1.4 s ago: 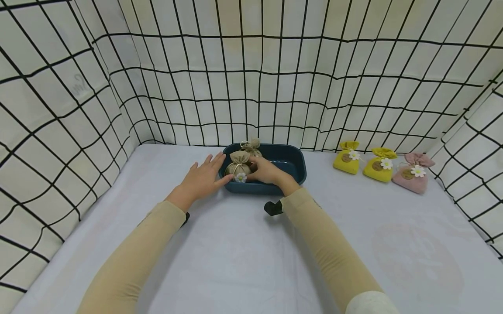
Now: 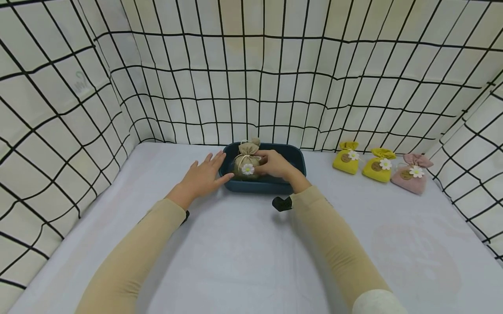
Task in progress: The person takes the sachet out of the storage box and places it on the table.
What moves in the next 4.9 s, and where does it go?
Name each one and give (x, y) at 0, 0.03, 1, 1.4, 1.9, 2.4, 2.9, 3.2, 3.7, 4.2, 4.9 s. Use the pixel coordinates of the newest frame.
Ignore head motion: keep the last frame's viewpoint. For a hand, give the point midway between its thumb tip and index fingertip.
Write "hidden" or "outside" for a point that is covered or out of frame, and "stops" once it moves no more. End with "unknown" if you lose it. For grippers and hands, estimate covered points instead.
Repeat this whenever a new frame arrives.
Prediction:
beige sachet with white flower: (247, 164) (248, 164) (256, 158) (262, 157) (271, 151) (279, 152) (288, 153) (294, 156) (308, 160) (317, 165) (331, 167)
right hand: (242, 163) (242, 163) (255, 156) (261, 155) (271, 150) (279, 150) (289, 152) (295, 155) (309, 160) (318, 164) (332, 166)

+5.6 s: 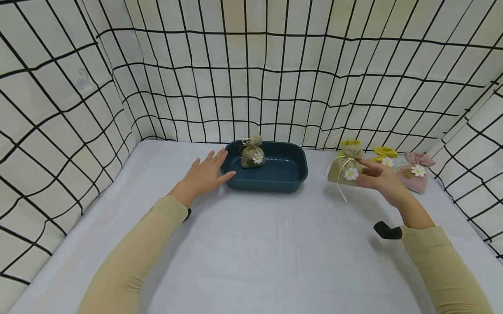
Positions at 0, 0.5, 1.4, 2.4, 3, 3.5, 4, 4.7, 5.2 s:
beige sachet with white flower: (345, 168) (351, 173) (349, 179) stops
right hand: (346, 168) (350, 172) (349, 176) (349, 176) (350, 177) (350, 177) (355, 179) (361, 176) (357, 171)

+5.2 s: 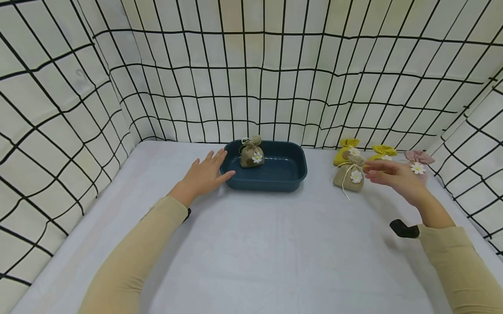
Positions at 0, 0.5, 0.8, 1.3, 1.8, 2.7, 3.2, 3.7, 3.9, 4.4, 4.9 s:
right hand: (357, 169) (340, 167) (327, 165) (305, 163) (291, 157) (267, 154) (259, 153) (254, 153) (253, 153) stops

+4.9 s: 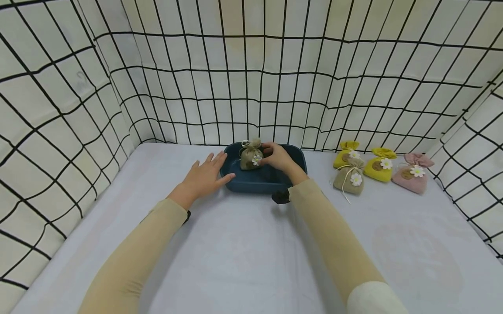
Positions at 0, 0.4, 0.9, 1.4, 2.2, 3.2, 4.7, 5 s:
beige sachet with white flower: (251, 157) (251, 157) (250, 157) (249, 158) (249, 159) (249, 158) (260, 150) (262, 150)
right hand: (249, 154) (247, 155) (248, 158) (248, 158) (245, 158) (246, 157) (256, 150) (259, 150)

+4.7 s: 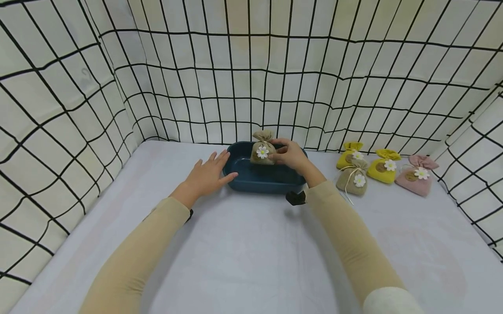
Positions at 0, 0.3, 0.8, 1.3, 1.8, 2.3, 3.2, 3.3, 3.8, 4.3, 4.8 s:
beige sachet with white flower: (263, 150) (265, 150) (270, 149) (278, 150) (285, 152) (294, 153) (308, 158) (309, 160) (319, 165) (331, 166) (346, 165)
right hand: (260, 149) (262, 149) (269, 148) (277, 150) (285, 151) (294, 153) (308, 159) (310, 160) (319, 164) (331, 166) (346, 166)

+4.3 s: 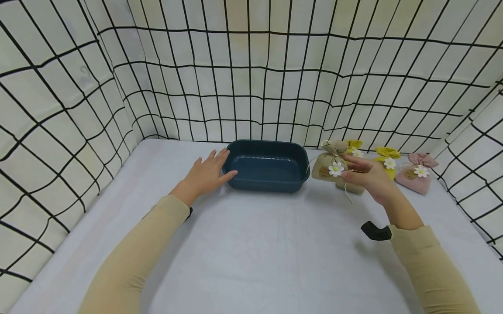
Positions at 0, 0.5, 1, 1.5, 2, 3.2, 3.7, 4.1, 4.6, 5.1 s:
beige sachet with white flower: (330, 164) (345, 163) (365, 164) (381, 169) (393, 174) (390, 187) stops
right hand: (330, 164) (345, 165) (366, 166) (382, 171) (392, 178) (389, 188) stops

